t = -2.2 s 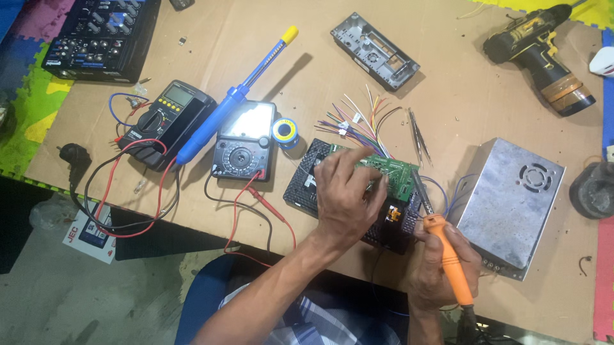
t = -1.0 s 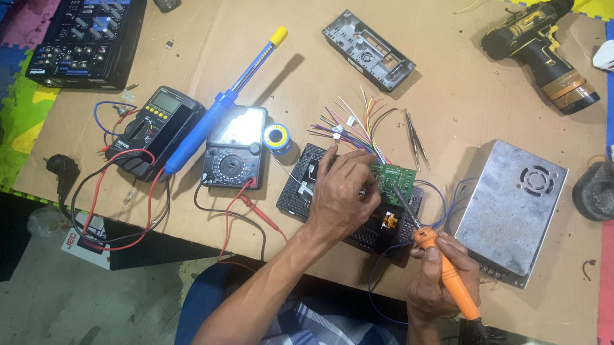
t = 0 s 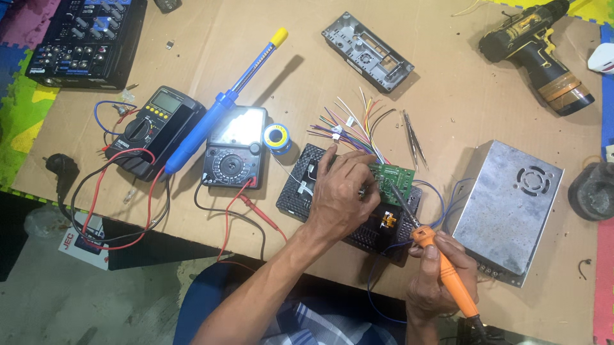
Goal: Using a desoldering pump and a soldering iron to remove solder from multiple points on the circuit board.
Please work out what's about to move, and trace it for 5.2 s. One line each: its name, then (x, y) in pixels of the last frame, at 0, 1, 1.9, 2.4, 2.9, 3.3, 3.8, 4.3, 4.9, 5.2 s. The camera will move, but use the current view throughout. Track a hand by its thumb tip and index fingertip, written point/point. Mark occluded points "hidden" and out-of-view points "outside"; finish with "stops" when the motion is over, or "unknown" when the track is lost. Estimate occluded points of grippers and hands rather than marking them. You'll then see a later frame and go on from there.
orange soldering iron: (435, 254) (441, 257) (441, 256) (440, 256) (439, 255) (447, 257) (396, 240) (402, 242) (396, 233) (396, 250)
green circuit board: (379, 179) (381, 180) (381, 180) (381, 180) (381, 179) (380, 180) (362, 180) stops
left hand: (370, 183)/(367, 187) (374, 188)/(371, 193) (377, 186)/(374, 192) (377, 186)/(375, 192) (378, 185)/(374, 191) (380, 186)/(372, 191) (363, 238)/(358, 232) (326, 221)/(320, 221) (312, 205)/(309, 203) (310, 188)/(307, 185)
right hand: (434, 249)/(441, 243) (441, 251)/(447, 244) (439, 250)/(447, 242) (439, 249)/(446, 242) (439, 249)/(446, 242) (445, 252)/(454, 244) (380, 242)/(388, 233) (384, 242)/(394, 234) (378, 232)/(391, 224) (377, 255)/(390, 245)

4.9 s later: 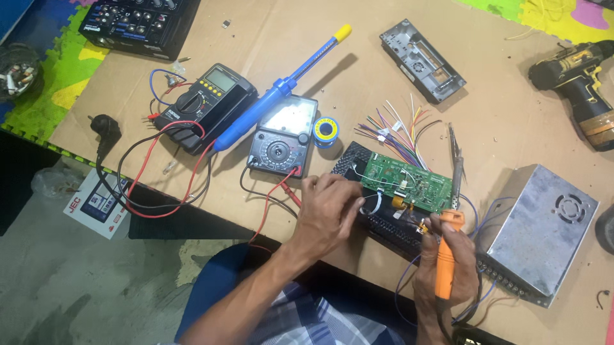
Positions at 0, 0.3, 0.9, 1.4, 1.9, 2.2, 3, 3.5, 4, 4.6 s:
orange soldering iron: (449, 238) (446, 254) (458, 202) (461, 209) (456, 205) (452, 207) (449, 215) (434, 227) (420, 221) (441, 230)
left hand: (362, 200)/(359, 197) (361, 183)/(358, 180) (367, 167)/(365, 168) (364, 173)/(359, 178) (368, 176)/(366, 175) (375, 154)/(371, 162) (365, 172)/(362, 177) (358, 202)/(355, 199) (378, 230)/(371, 225) (372, 194)/(369, 192)
right hand: (429, 235)/(446, 229) (425, 257)/(439, 249) (431, 204)/(455, 191) (440, 209)/(457, 198) (432, 207)/(452, 194) (431, 207)/(449, 196) (424, 217)/(446, 207) (405, 230)/(429, 223) (396, 224)/(413, 215) (419, 232)/(435, 223)

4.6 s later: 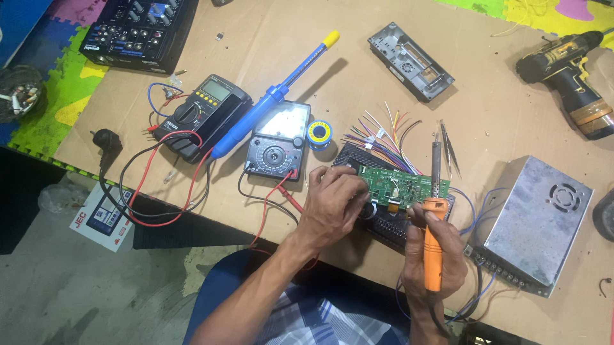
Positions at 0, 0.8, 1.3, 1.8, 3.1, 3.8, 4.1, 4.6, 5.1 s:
orange soldering iron: (434, 224) (419, 184) (438, 192) (443, 272) (413, 249) stops
left hand: (367, 193)/(363, 191) (371, 211)/(367, 206) (374, 193)/(369, 187) (367, 182)/(364, 177) stops
right hand: (413, 227)/(428, 217) (397, 191)/(411, 169) (407, 193)/(429, 179) (441, 273)/(450, 265) (409, 248)/(416, 241) stops

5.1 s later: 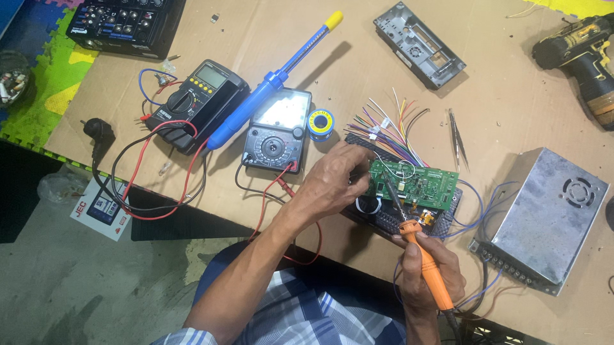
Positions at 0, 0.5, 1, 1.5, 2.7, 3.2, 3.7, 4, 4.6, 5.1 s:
orange soldering iron: (418, 244) (423, 249) (420, 248) (418, 247) (415, 251) (410, 248) (403, 249) (409, 255) (403, 250) (396, 250)
right hand: (416, 245)/(425, 236) (418, 248)/(425, 241) (415, 247)/(422, 240) (414, 246)/(422, 236) (410, 250)/(415, 244) (403, 247)/(407, 239) (395, 247)/(402, 243) (402, 251)/(407, 245) (395, 247)/(401, 242) (387, 245)/(390, 243)

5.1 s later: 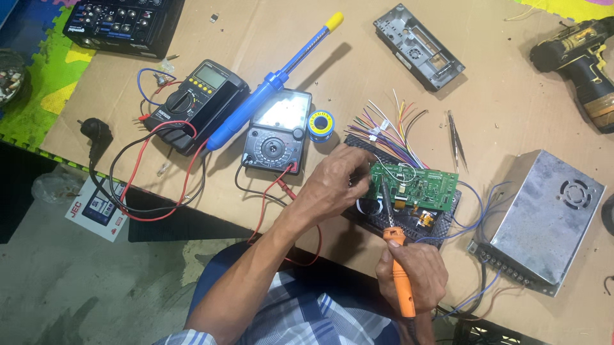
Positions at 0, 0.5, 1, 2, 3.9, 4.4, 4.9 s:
orange soldering iron: (397, 252) (402, 255) (411, 263) (555, 305) hidden hidden hidden
left hand: (366, 177)/(371, 166) (366, 178)/(372, 166) (369, 176)/(372, 162) (365, 194)/(361, 193) (355, 207)/(353, 208) (356, 206)/(352, 207) (342, 202)/(331, 177)
right hand: (389, 247)/(392, 245) (394, 253)/(397, 248) (402, 260)/(408, 256) (567, 311)/(565, 298) unknown

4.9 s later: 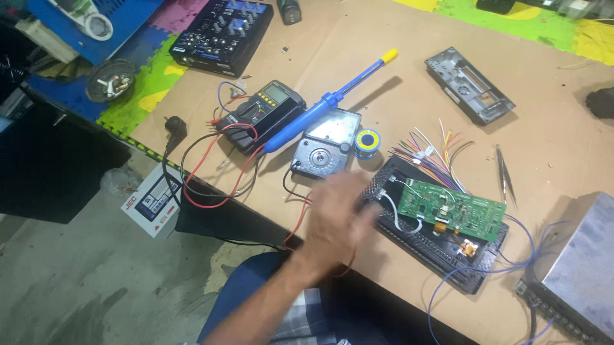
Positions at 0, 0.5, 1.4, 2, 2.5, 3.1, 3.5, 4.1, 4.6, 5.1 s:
blue desoldering pump with yellow cap: (327, 102) (310, 91) (318, 89) stops
red multimeter probe: (328, 196) (328, 196) (359, 269) (440, 291) (396, 282) (349, 272) (386, 275) (431, 254) (495, 231) (447, 213)
black multimeter probe: hidden hidden hidden hidden hidden (362, 305) (345, 290) (362, 245) (395, 230) (385, 202)
left hand: (375, 205)/(367, 179) (304, 106)/(298, 95) (354, 307)/(362, 284) (350, 285)/(349, 292) unknown

